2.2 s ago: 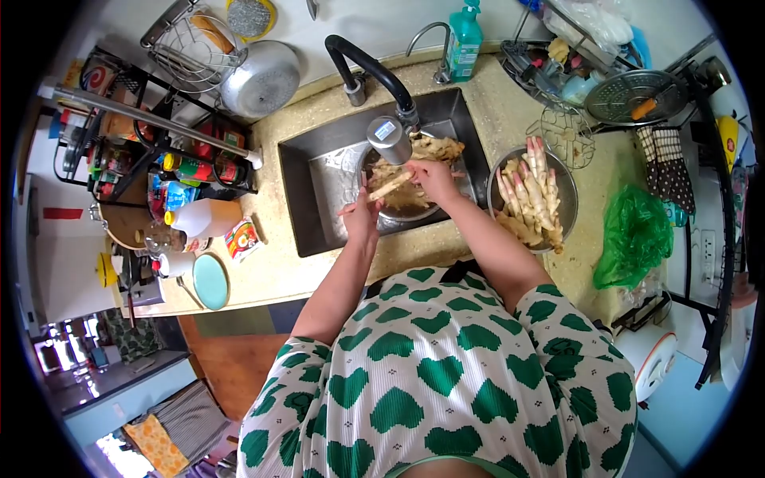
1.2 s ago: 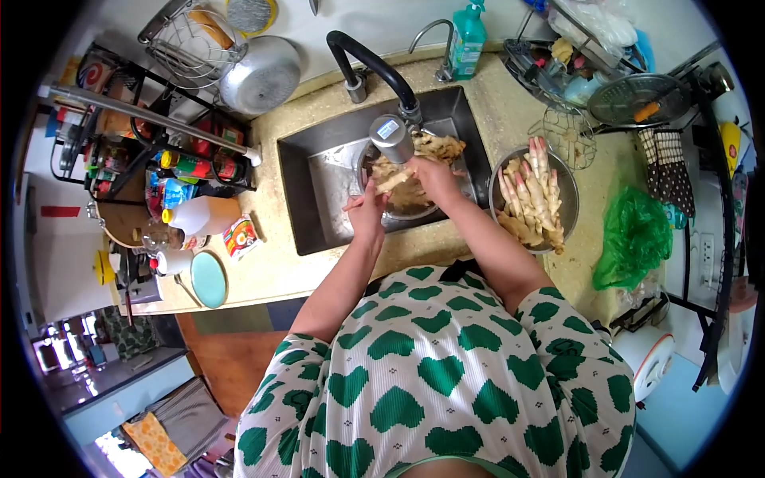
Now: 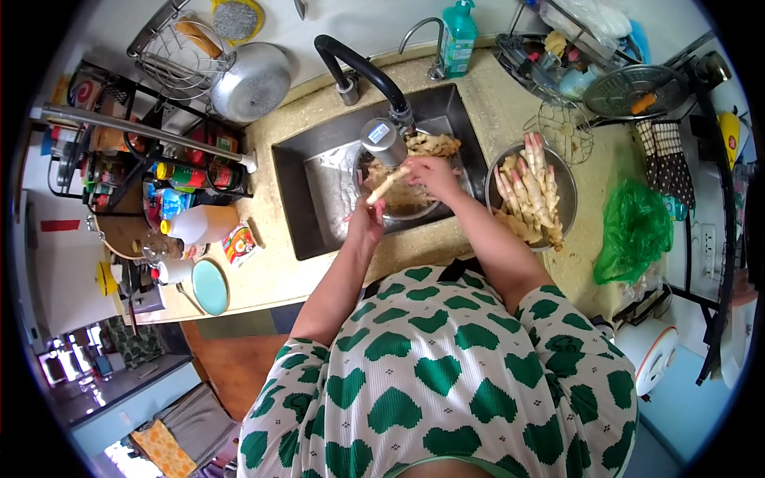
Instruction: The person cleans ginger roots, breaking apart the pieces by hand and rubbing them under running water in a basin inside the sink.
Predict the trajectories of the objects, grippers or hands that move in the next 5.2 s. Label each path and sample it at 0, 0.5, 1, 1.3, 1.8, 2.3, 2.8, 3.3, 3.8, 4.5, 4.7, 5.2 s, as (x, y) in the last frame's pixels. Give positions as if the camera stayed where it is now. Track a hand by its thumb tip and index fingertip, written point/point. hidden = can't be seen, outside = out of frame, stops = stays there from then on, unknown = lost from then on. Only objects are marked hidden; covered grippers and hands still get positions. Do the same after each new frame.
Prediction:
slender pink-tipped ginger piece: (382, 189) (382, 191) (377, 191) (381, 191) (388, 188) (382, 168) (404, 177) (439, 190) (509, 204) stops
left hand: (364, 194)/(376, 197) (361, 201)/(373, 202) (360, 202)/(368, 202) (361, 202)/(370, 203) (366, 196)/(367, 201) (371, 173)/(369, 176) (399, 178)/(402, 177) (397, 159)/(400, 160) (398, 167)/(398, 165) (384, 207)/(382, 200) (388, 211)/(373, 184) (387, 201)/(376, 191)
right hand: (408, 166)/(404, 163) (408, 167)/(402, 168) (401, 168)/(396, 166) (408, 164)/(402, 163) (416, 158)/(405, 159) (409, 162)/(407, 162) (426, 185)/(427, 183) (462, 209)/(464, 203) (545, 225)/(546, 214) (420, 206)/(423, 194) (417, 207)/(425, 198) (437, 152)/(444, 157)

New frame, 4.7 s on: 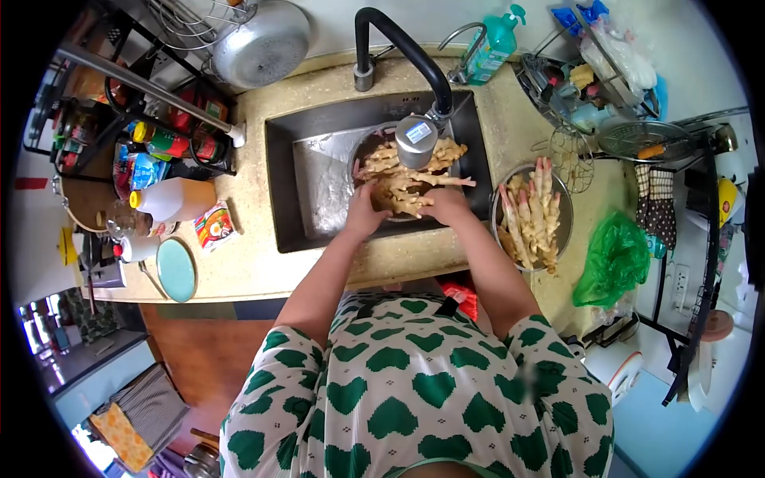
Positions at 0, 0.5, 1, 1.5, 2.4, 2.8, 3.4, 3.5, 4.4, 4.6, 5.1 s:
large branched ginger root: (400, 201) (407, 210) (387, 203) (355, 196) (361, 170) (405, 173) (415, 183) (404, 186) (412, 187) (411, 196) (410, 194)
knobby ginger root cluster: (421, 178) (419, 176) (417, 180) (437, 171) (420, 190) (424, 207) stops
left hand: (387, 212)/(375, 181) (388, 201)/(375, 189) (407, 211)/(400, 200) (365, 196)/(359, 185) (364, 163)/(373, 163) (417, 174)/(417, 164) (405, 174)/(420, 186) (393, 179)/(408, 190) (408, 188)/(412, 194) (402, 184)/(416, 194) (403, 185)/(417, 199)
right hand: (419, 212)/(427, 204) (454, 160)/(456, 166) (422, 185)/(419, 192) (445, 172)/(436, 172) (443, 167)/(437, 168) (428, 175)/(425, 167) (419, 164)/(409, 175) (410, 168)/(401, 177) (420, 175)/(418, 179) (414, 179)/(410, 178) (414, 177)/(415, 169)

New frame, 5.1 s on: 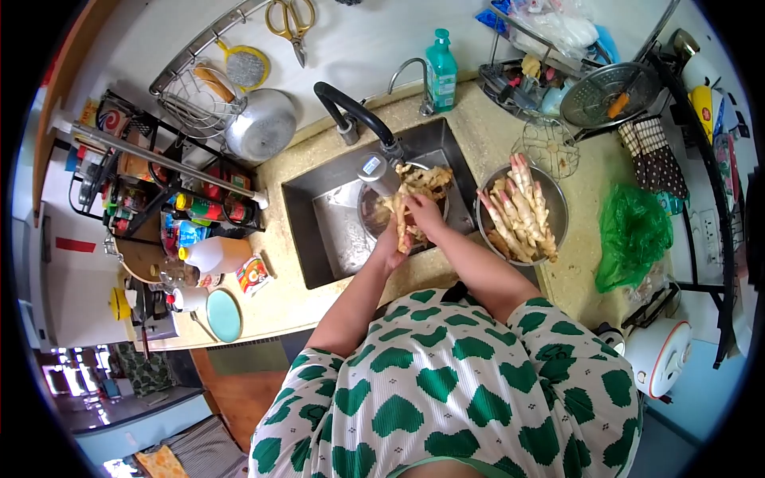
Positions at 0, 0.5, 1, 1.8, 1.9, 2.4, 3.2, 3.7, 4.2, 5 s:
large branched ginger root: (402, 220) (396, 223) (399, 224) (390, 220) (389, 220) (391, 222) (391, 226) (390, 227) (390, 221) (383, 220)
left hand: (393, 213)/(407, 222) (397, 225)/(400, 237) (400, 230)/(399, 243) (390, 237)/(382, 243) (389, 238)/(379, 241) (390, 237)/(386, 244) (399, 234)/(399, 243) (399, 232)/(397, 243) (398, 234)/(384, 238) (392, 223)/(393, 228)
right hand: (401, 205)/(404, 198) (393, 198)/(390, 204) (401, 195)/(396, 201) (399, 198)/(398, 201) (399, 199)/(398, 203) (403, 201)/(400, 203) (402, 200)/(399, 201) (401, 201)/(399, 202) (402, 199)/(401, 202) (411, 212)/(414, 212)

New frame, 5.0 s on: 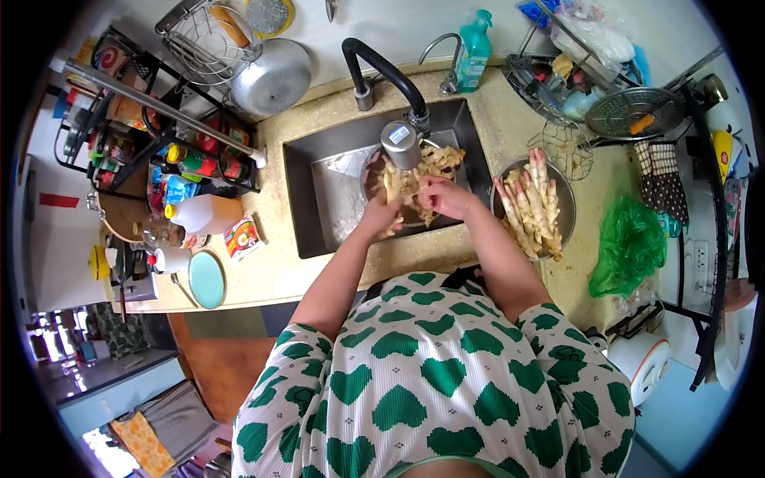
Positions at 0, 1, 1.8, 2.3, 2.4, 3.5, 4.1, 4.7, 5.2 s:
large branched ginger root: (393, 194) (401, 203) (396, 205) (393, 202) (397, 202) (418, 193) (406, 189) stops
left hand: (403, 199)/(402, 203) (407, 200)/(408, 217) (389, 188)/(400, 206) (393, 191)/(410, 198) (397, 190)/(417, 196) (417, 177)/(426, 178) (397, 177)/(401, 191) (405, 184)/(404, 190) (401, 187)/(403, 191)
right hand: (426, 190)/(430, 191) (411, 167)/(408, 170) (412, 174)/(408, 178) (418, 184)/(422, 176) (412, 181)/(409, 175) (428, 166)/(422, 164) (410, 171)/(406, 175) (412, 175)/(410, 178) (418, 179)/(416, 182)

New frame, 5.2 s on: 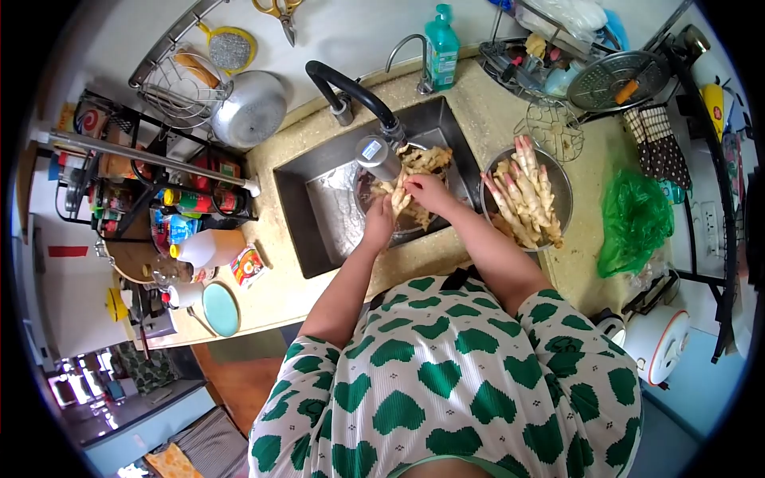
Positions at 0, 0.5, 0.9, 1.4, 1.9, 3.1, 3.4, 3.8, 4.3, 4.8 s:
large branched ginger root: (398, 200) (398, 200) (398, 195) (398, 204) (405, 206) (401, 202) (400, 203) (408, 200) (409, 174) (414, 176)
left hand: (389, 197)/(392, 200) (388, 195)/(396, 200) (388, 190)/(389, 196) (387, 187)/(394, 194) (395, 189)/(400, 188) (390, 189)/(401, 184) (392, 194)/(404, 197) (404, 188)/(411, 189) (392, 178)/(400, 188) (397, 177)/(408, 183)
right hand: (405, 186)/(404, 189) (405, 184)/(405, 185) (401, 179)/(397, 187) (396, 185)/(397, 188) (405, 174)/(400, 183) (404, 195)/(409, 193) (401, 196)/(405, 194) (406, 177)/(407, 176) (414, 173)/(416, 167) (416, 171)/(421, 167)

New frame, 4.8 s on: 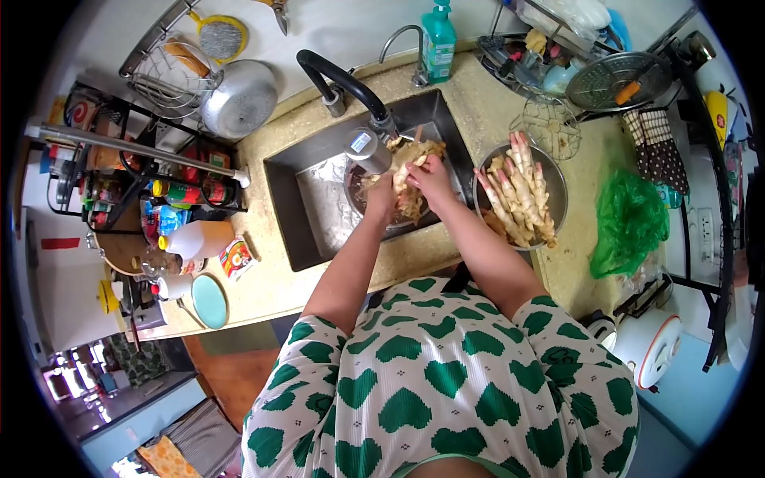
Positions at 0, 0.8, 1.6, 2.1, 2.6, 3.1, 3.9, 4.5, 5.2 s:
large branched ginger root: (405, 170) (399, 173) (384, 177) (370, 194) (361, 189) (363, 189) (372, 195) (374, 191) (393, 188)
left hand: (388, 170)/(399, 177) (398, 190)/(400, 181) (377, 181)/(391, 180) (368, 179)/(378, 187) (358, 181)/(367, 183) (358, 180)/(368, 183) (361, 188)/(372, 190) (374, 184)/(377, 179) (371, 173)/(387, 173)
right hand: (408, 165)/(412, 161) (411, 164)/(413, 161) (392, 172)/(389, 177) (386, 188)/(383, 192) (383, 177)/(381, 181) (390, 174)/(387, 176) (390, 173)/(387, 174) (406, 166)/(400, 178) (409, 198)/(415, 195)

